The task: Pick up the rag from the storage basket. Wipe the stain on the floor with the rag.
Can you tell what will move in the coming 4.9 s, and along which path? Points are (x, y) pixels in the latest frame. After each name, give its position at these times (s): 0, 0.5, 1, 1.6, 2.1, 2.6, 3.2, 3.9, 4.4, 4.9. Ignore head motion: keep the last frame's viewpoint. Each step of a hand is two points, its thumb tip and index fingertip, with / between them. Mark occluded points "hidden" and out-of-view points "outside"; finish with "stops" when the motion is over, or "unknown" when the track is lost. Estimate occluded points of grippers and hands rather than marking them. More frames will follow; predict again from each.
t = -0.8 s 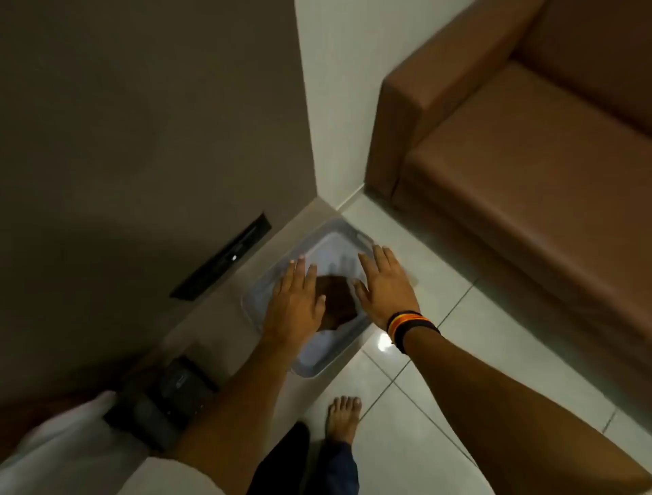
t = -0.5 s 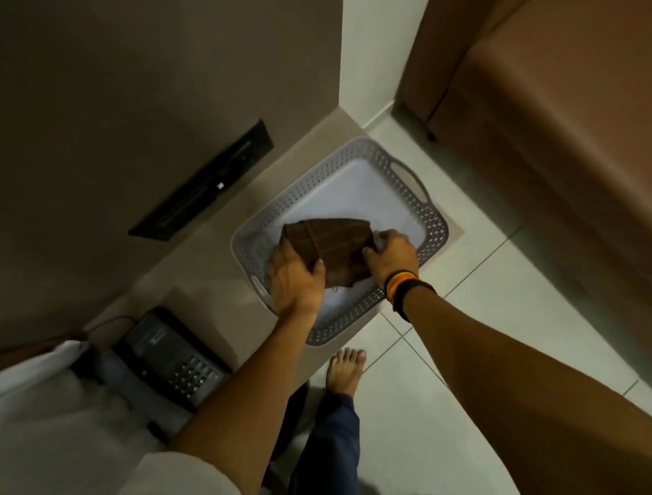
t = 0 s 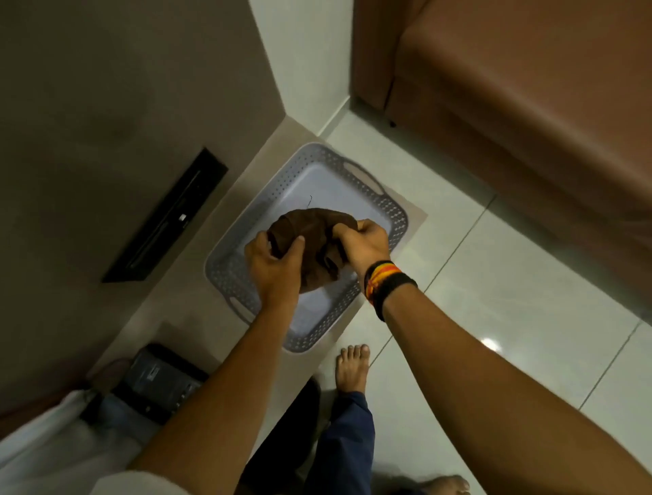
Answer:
folded brown rag: (313, 246) (558, 346) (561, 470) (535, 426) (560, 390) (584, 384) (582, 355) (525, 395) (494, 408) (498, 389)
left hand: (300, 239)/(286, 233) (556, 325)/(573, 307) (567, 463)/(546, 436) (522, 374)/(545, 330) (514, 369)/(541, 317) (518, 368)/(541, 317) (517, 365)/(539, 314) (516, 365)/(542, 315) (511, 360)/(499, 314) (506, 350)/(496, 316)
right hand: (335, 229)/(343, 232) (572, 342)/(570, 340) (586, 478)/(592, 476) (538, 422)/(556, 441) (551, 374)/(573, 381) (581, 368)/(602, 375) (572, 343)/(591, 339) (512, 384)/(529, 375) (480, 400)/(493, 386) (496, 377)/(516, 377)

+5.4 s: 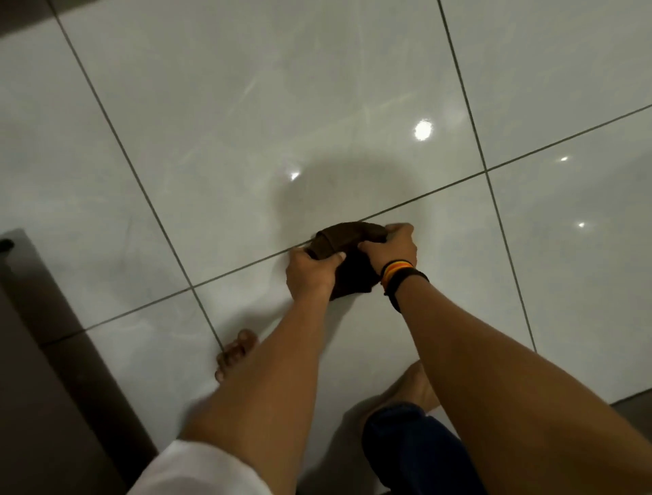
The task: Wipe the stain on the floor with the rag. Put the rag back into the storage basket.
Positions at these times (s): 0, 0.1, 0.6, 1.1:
folded brown rag: (348, 257) (346, 262) (264, 387) hidden
left hand: (345, 252)/(317, 253) (338, 258)/(322, 254) (184, 351)/(163, 324) unknown
right hand: (361, 245)/(383, 234) (355, 256)/(363, 254) (307, 372)/(319, 308) unknown

